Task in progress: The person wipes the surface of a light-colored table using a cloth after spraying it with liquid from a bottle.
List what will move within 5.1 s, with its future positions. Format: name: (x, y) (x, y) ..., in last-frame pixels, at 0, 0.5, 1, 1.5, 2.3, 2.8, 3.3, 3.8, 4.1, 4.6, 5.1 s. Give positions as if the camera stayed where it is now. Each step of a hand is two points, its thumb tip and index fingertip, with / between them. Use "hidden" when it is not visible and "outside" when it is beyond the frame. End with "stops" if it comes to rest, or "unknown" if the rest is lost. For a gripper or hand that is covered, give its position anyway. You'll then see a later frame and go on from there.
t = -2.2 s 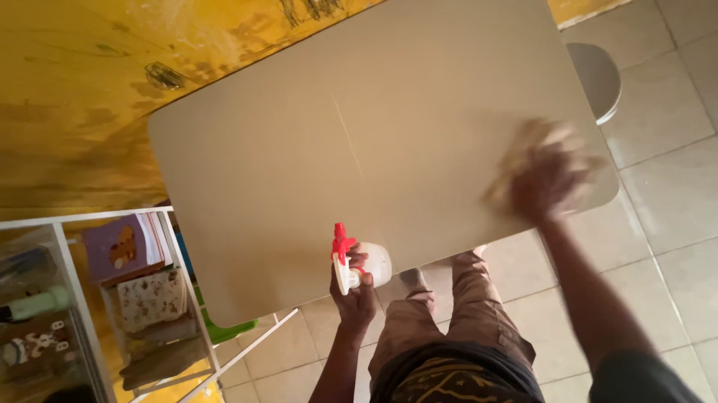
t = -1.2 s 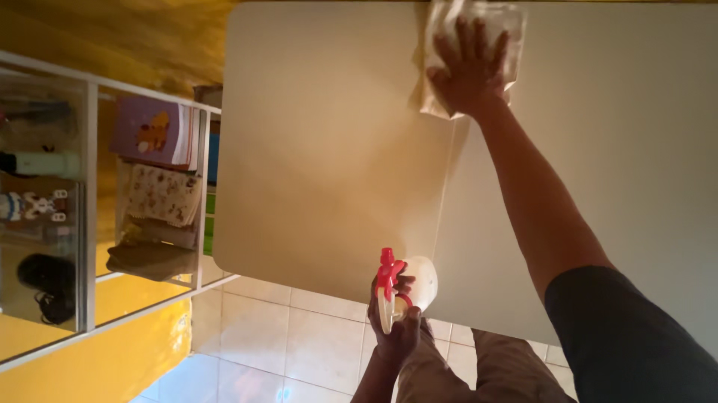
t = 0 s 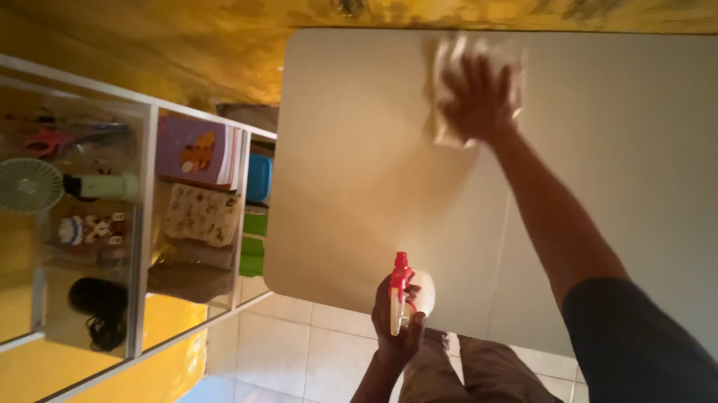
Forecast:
white spray bottle with red nozzle: (409, 292) (381, 295) (352, 276) (347, 256) (292, 260) (269, 252) (246, 260) (237, 272) (236, 267) (236, 265) (247, 267)
folded beige cloth: (478, 90) (448, 203) (435, 234) (444, 59) (375, 270) (362, 75) (340, 137) (302, 241) (314, 135) (312, 91) (318, 251)
left hand: (420, 310)/(402, 274) (391, 309)/(373, 275) (363, 293)/(354, 257) (353, 271)/(341, 236) (295, 275)/(295, 246) (270, 264)/(271, 239) (248, 271)/(248, 245) (239, 283)/(240, 257) (236, 278)/(238, 252) (237, 273)/(239, 249) (249, 279)/(254, 255)
right hand: (441, 106)/(447, 72) (421, 216)/(421, 185) (408, 245)/(408, 218) (408, 67)/(415, 36) (350, 278)/(349, 253) (330, 88)/(335, 57) (316, 153)/(317, 123) (285, 259)/(277, 232) (287, 149)/(289, 122) (287, 108)/(285, 73) (293, 269)/(285, 238)

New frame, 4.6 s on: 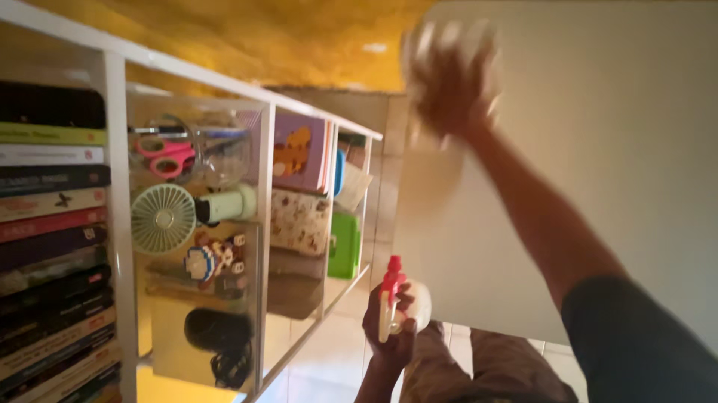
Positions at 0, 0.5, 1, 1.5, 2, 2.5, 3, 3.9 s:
white spray bottle with red nozzle: (402, 301) (416, 302) (423, 293) (434, 291) (447, 281) (476, 291) (483, 296) (530, 298)
folded beige cloth: (451, 78) (455, 267) (491, 49) (474, 246) (517, 155) (546, 112) (551, 276) (553, 220)
left hand: (412, 313)/(394, 280) (429, 320)/(413, 286) (434, 309)/(416, 270) (445, 310)/(436, 281) (456, 301)/(451, 279) (490, 309)/(479, 288) (490, 318)/(483, 304) (546, 318)/(532, 296)
right hand: (414, 101)/(414, 57) (422, 288)/(414, 255) (450, 74)/(458, 33) (451, 262)/(450, 227) (477, 172)/(491, 132) (503, 127)/(520, 85) (500, 276)/(520, 243) (514, 233)/(527, 197)

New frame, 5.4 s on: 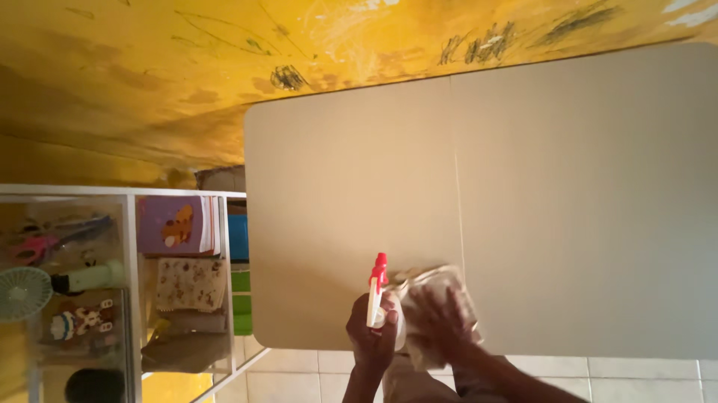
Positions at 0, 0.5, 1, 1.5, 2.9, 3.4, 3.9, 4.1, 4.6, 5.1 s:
white spray bottle with red nozzle: (381, 298) (409, 303) (413, 310) (426, 316) (470, 322) (480, 293) (503, 281) (510, 281) (520, 283) (541, 297)
folded beige cloth: (438, 311) (452, 109) (464, 244) (491, 217) (533, 237) (526, 82) (539, 296) (557, 267) (573, 100) (598, 302)
left hand: (392, 313)/(385, 302) (421, 319)/(412, 311) (422, 331)/(416, 317) (433, 333)/(428, 323) (480, 339)/(471, 329) (495, 305)/(486, 297) (518, 298)/(506, 287) (524, 291)/(513, 281) (535, 296)/(523, 282) (548, 315)/(545, 305)
right hand: (410, 325)/(405, 294) (419, 132)/(422, 96) (435, 262)/(438, 229) (456, 229)/(466, 197) (495, 246)/(507, 212) (490, 98)/(501, 61) (509, 312)/(505, 275) (522, 284)/(522, 247) (531, 119)/(545, 81) (554, 312)/(571, 276)

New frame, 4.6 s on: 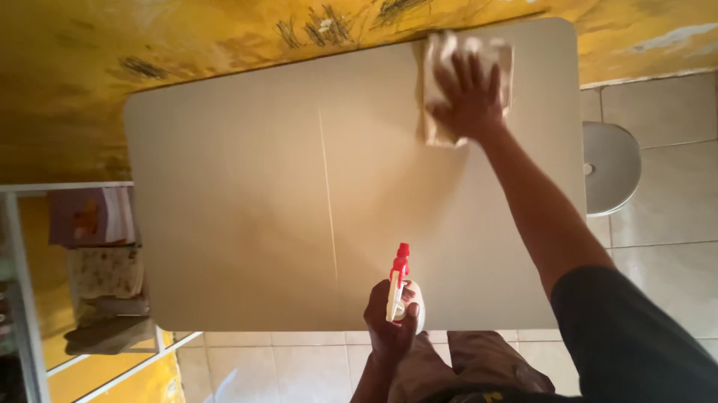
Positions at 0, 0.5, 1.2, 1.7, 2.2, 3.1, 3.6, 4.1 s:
white spray bottle with red nozzle: (402, 289) (421, 315) (459, 264) (502, 244) (509, 240) (510, 249) (502, 272) (570, 271)
folded beige cloth: (468, 87) (506, 301) (530, 59) (568, 288) (565, 120) (576, 146) (566, 285) (589, 357)
left hand: (414, 301)/(405, 287) (425, 320)/(420, 310) (459, 283)/(452, 275) (486, 268)/(479, 256) (496, 262)/(485, 248) (493, 264)/(475, 231) (493, 277)/(476, 264) (546, 275)/(526, 262)
right hand: (430, 111)/(440, 70) (463, 304)/(475, 268) (480, 83)/(496, 43) (506, 305)/(522, 268) (523, 143)/(541, 110) (534, 162)/(548, 133) (533, 291)/(542, 267) (565, 346)/(576, 325)

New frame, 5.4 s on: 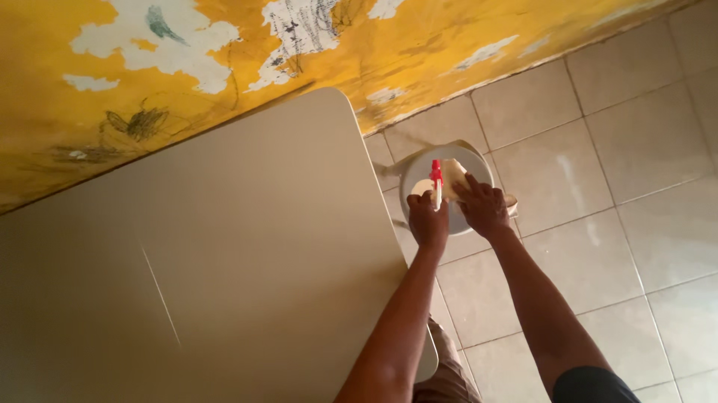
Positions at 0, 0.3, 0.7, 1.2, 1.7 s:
white spray bottle with red nozzle: (429, 188) (426, 187) (424, 193) (428, 210) (428, 210)
left hand: (445, 199)/(432, 192) (445, 198)/(430, 192) (448, 203)/(424, 192) (455, 221)/(418, 204) (393, 310)/(377, 280)
right hand: (461, 208)/(457, 186) (448, 215)/(446, 195) (455, 244)/(461, 222) (467, 288)/(475, 264) (467, 292)/(484, 264)

